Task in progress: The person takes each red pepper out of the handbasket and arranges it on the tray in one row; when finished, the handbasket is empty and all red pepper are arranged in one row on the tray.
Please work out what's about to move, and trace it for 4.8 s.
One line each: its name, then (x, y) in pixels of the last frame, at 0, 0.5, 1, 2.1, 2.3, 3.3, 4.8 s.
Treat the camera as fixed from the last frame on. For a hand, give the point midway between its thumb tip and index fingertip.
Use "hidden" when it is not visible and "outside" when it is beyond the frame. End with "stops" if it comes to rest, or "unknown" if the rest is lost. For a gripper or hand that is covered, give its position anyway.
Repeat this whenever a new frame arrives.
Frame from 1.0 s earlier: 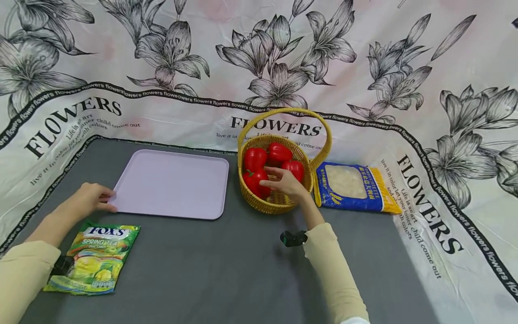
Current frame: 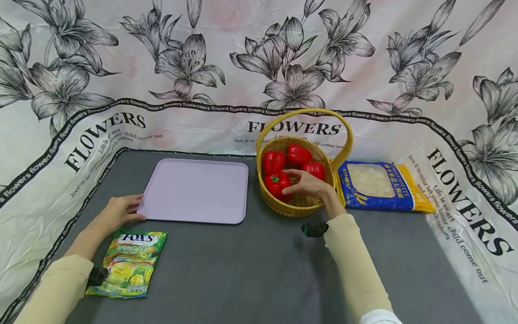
red bell pepper: (278, 186) (284, 185) (286, 180) (270, 172) (262, 173) (206, 178) (184, 169)
right hand: (286, 181) (292, 179) (295, 174) (280, 169) (271, 169) (216, 174) (192, 165)

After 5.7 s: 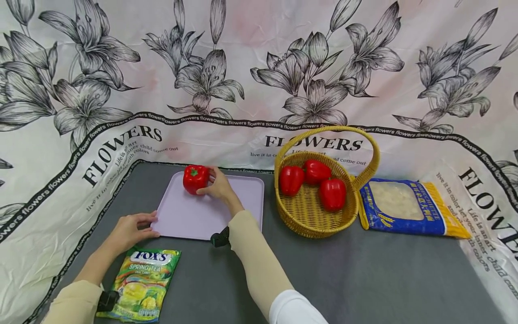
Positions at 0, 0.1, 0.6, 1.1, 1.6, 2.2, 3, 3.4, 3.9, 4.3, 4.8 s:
right hand: (207, 178) (207, 179) (205, 180) (205, 180) (204, 179) (203, 179) (200, 179) (208, 180) (227, 191) (266, 195) (318, 189)

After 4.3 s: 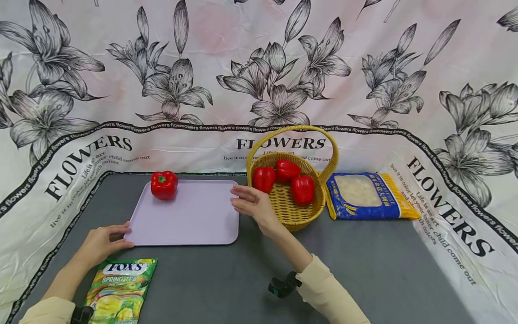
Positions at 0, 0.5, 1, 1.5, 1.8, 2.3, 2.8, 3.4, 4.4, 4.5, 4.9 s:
red bell pepper: (303, 190) (303, 190) (303, 190) (302, 190) (301, 190) (301, 191) (296, 197) (292, 201) (289, 195) (288, 195) (284, 194)
right hand: (238, 194) (287, 185) (306, 176) (308, 173) (308, 173) (307, 175) (300, 186) (300, 187) (297, 192) (297, 192) (290, 192)

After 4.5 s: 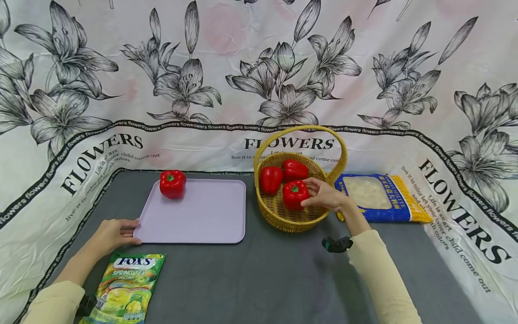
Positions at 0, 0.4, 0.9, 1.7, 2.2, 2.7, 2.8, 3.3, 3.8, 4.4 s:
red bell pepper: (295, 195) (291, 194) (293, 192) (290, 191) (271, 188) (240, 188) (235, 188) (217, 186) (208, 185) (206, 185)
right hand: (304, 193) (298, 193) (301, 190) (301, 187) (281, 183) (250, 182) (246, 182) (228, 181) (218, 181) (216, 182)

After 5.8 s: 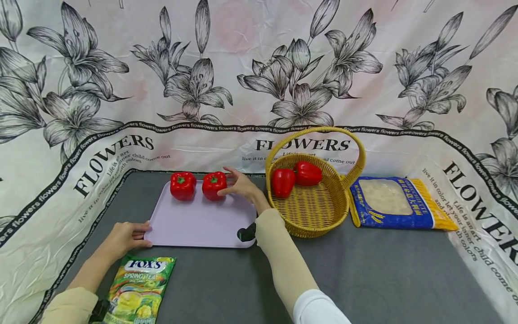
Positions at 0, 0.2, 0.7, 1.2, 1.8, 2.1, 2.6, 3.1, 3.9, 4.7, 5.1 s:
right hand: (225, 180) (224, 181) (223, 180) (220, 180) (219, 180) (220, 180) (218, 180) (232, 191) (313, 185) (312, 166) (311, 168)

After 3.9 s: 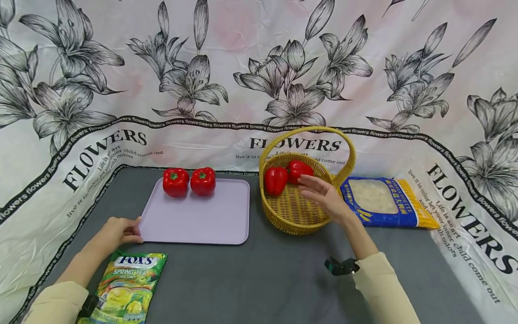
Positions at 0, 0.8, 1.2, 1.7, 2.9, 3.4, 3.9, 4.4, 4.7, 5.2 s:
red bell pepper: (300, 173) (300, 172) (300, 173) (302, 174) (302, 173) (306, 174) (306, 175) (292, 183) (270, 191) (236, 194)
right hand: (305, 183) (305, 165) (303, 168) (302, 171) (308, 170) (311, 168) (313, 170) (301, 179) (279, 187) (244, 190)

